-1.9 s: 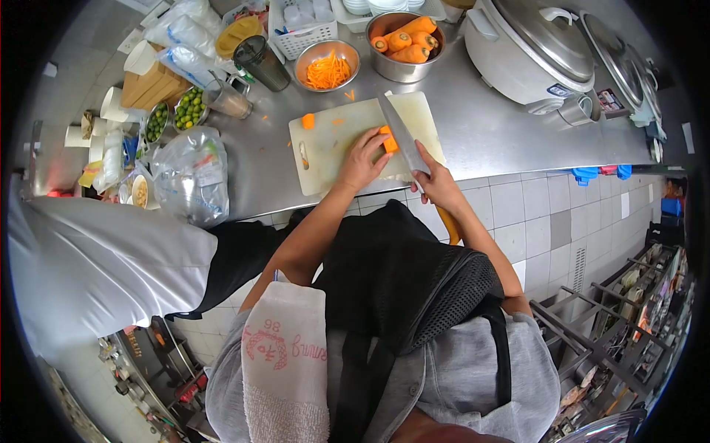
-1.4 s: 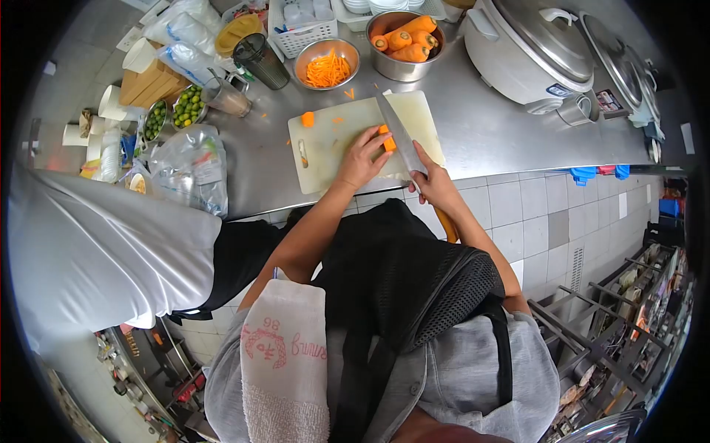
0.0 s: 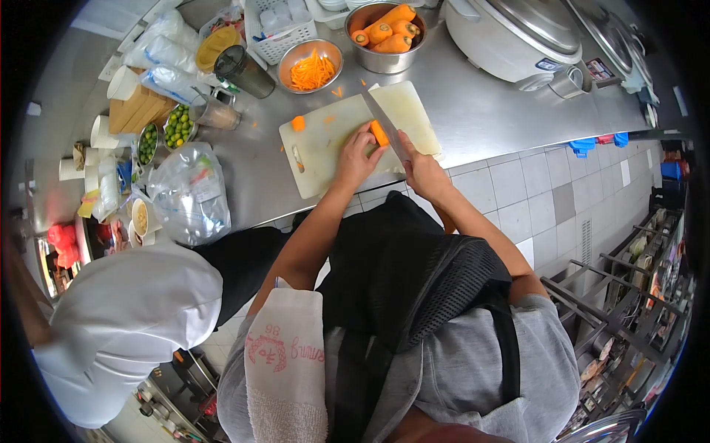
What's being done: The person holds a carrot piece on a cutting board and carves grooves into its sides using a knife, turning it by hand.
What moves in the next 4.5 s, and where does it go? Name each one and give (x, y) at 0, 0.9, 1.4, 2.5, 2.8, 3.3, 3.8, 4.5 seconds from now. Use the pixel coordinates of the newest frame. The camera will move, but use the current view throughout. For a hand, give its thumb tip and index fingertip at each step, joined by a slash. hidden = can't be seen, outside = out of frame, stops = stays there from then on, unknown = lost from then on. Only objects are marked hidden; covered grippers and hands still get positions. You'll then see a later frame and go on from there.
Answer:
large knife with yellow handle: (394, 138) (438, 150) (410, 146) (426, 110) (430, 106) (436, 128) (428, 143) (409, 133)
left hand: (385, 147)/(372, 141) (374, 131)/(362, 110) (393, 130)/(389, 125) (320, 83)/(320, 76) (258, 24)/(251, 19) (311, 72)/(312, 54) (378, 148)/(375, 111) (389, 135)/(373, 105)
right hand: (409, 164)/(403, 130) (442, 180)/(449, 139) (410, 177)/(420, 135) (447, 140)/(440, 106) (449, 135)/(436, 104) (449, 154)/(444, 121) (440, 173)/(440, 141) (418, 154)/(414, 122)

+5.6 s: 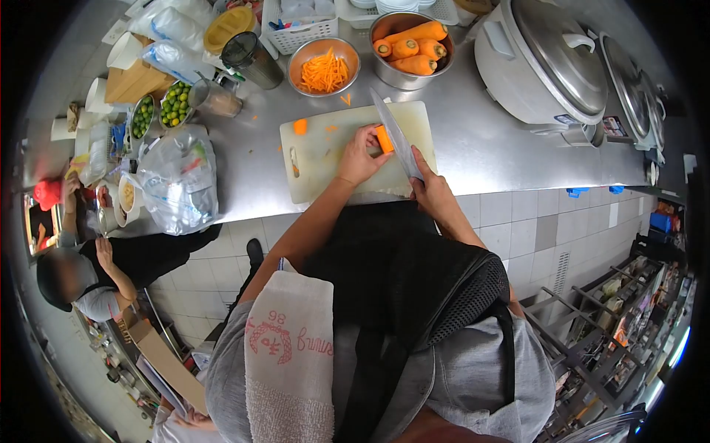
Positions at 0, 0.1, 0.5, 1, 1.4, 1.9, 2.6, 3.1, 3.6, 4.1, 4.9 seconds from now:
large knife with yellow handle: (404, 153) (403, 153) (403, 152) (403, 151) (401, 150) (399, 149) (410, 160) (406, 143) (430, 142) (426, 180) (429, 182)
left hand: (391, 154)/(378, 127) (392, 153)/(377, 128) (392, 153)/(378, 129) (393, 154)/(376, 137) (390, 154)/(377, 133) (391, 153)/(374, 139) (390, 156)/(378, 132) (385, 128)/(372, 118) (337, 92)/(330, 65) (378, 147)/(381, 125) (378, 167)/(385, 130)
right hand: (415, 180)/(414, 146) (414, 179)/(413, 145) (413, 181)/(412, 147) (413, 178)/(413, 145) (408, 179)/(410, 146) (407, 178)/(411, 145) (412, 181)/(413, 146) (410, 174)/(412, 138) (435, 176)/(441, 143) (427, 207)/(437, 186) (442, 207)/(443, 203)

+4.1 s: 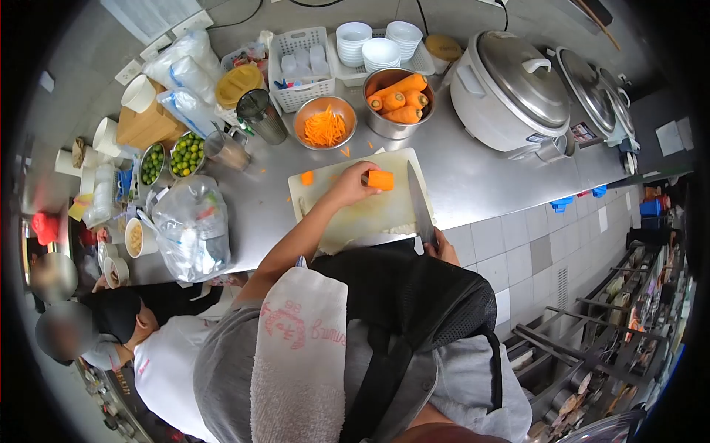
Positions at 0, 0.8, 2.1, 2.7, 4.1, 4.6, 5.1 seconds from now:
large knife with yellow handle: (423, 217) (426, 219) (430, 190) (419, 201) hidden (419, 206) (419, 206)
grooved carrot piece: (379, 179) (384, 186) (397, 194) stops
left hand: (379, 192)/(379, 172) (384, 205)/(387, 172) (402, 206)/(392, 181) (403, 209)/(397, 181) (404, 210)/(398, 181) (401, 210)/(386, 184) (402, 210)/(386, 177)
right hand: (427, 241)/(434, 222) (441, 240)/(441, 236) (441, 205)/(431, 190) (425, 219)/(419, 187) unknown

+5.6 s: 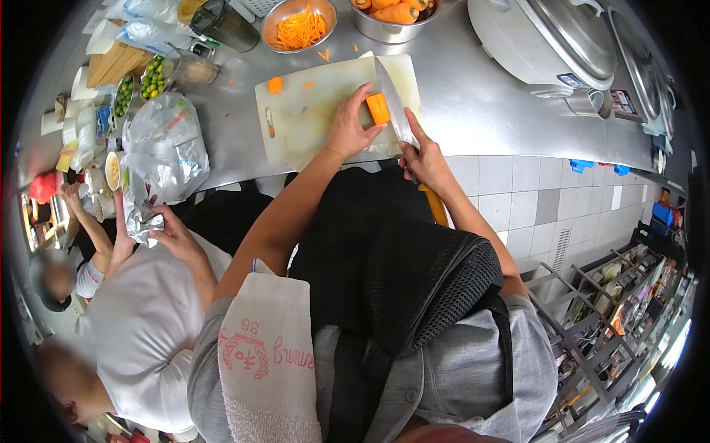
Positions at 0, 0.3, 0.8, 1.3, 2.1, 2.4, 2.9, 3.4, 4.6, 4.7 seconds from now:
right hand: (403, 146)/(406, 110) (401, 145)/(406, 110) (400, 139)/(403, 103) (398, 135)/(399, 100) (396, 129)/(397, 94) (396, 133)/(397, 97) (393, 128)/(395, 92) (392, 123)/(391, 88) (404, 136)/(401, 99) (402, 134)/(399, 99)

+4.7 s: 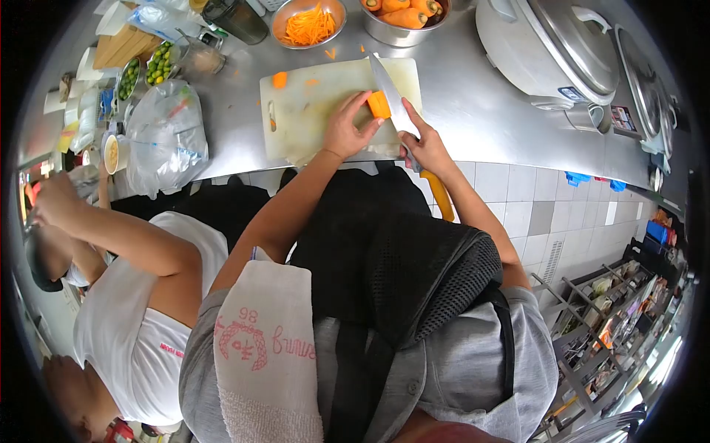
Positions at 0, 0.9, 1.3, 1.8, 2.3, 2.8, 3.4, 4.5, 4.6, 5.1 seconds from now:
large knife with yellow handle: (401, 117) (406, 111) (416, 111) (432, 127) (426, 140) (455, 150) (450, 130) (437, 138) stops
left hand: (379, 120)/(368, 91) (393, 105)/(380, 90) (402, 107)/(392, 94) (400, 113)/(395, 100) (393, 123)/(389, 109) (302, 27)/(301, 16) (363, 118)/(381, 101) (383, 120)/(377, 89) (380, 119)/(374, 89) (382, 120)/(354, 89)
right hand: (401, 136)/(401, 101) (405, 138)/(411, 97) (414, 141)/(425, 102) (428, 152)/(442, 115) (422, 167)/(434, 130) (452, 174)/(464, 140) (455, 155)/(456, 120) (447, 162)/(442, 128) stops

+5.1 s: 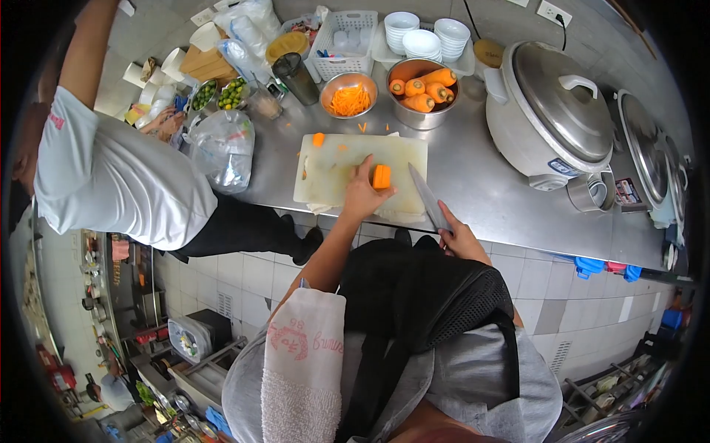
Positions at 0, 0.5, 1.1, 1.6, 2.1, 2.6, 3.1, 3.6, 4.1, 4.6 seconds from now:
large knife with yellow handle: (433, 208) (423, 194) (412, 190) (410, 190) (406, 185) (404, 182) (403, 183) (406, 185) (402, 180) (395, 172)
left hand: (390, 189)/(372, 159) (392, 192)/(383, 161) (392, 192)/(390, 169) (393, 192)/(392, 170) (393, 191)/(377, 164) stops
right hand: (441, 233)/(440, 202) (428, 213)/(426, 180) (413, 203)/(411, 173) (413, 204)/(410, 173) (413, 202)/(409, 171) (415, 200)/(407, 171) (412, 201)/(405, 171) (410, 203)/(407, 173) (404, 192)/(401, 163) (399, 189)/(397, 161)

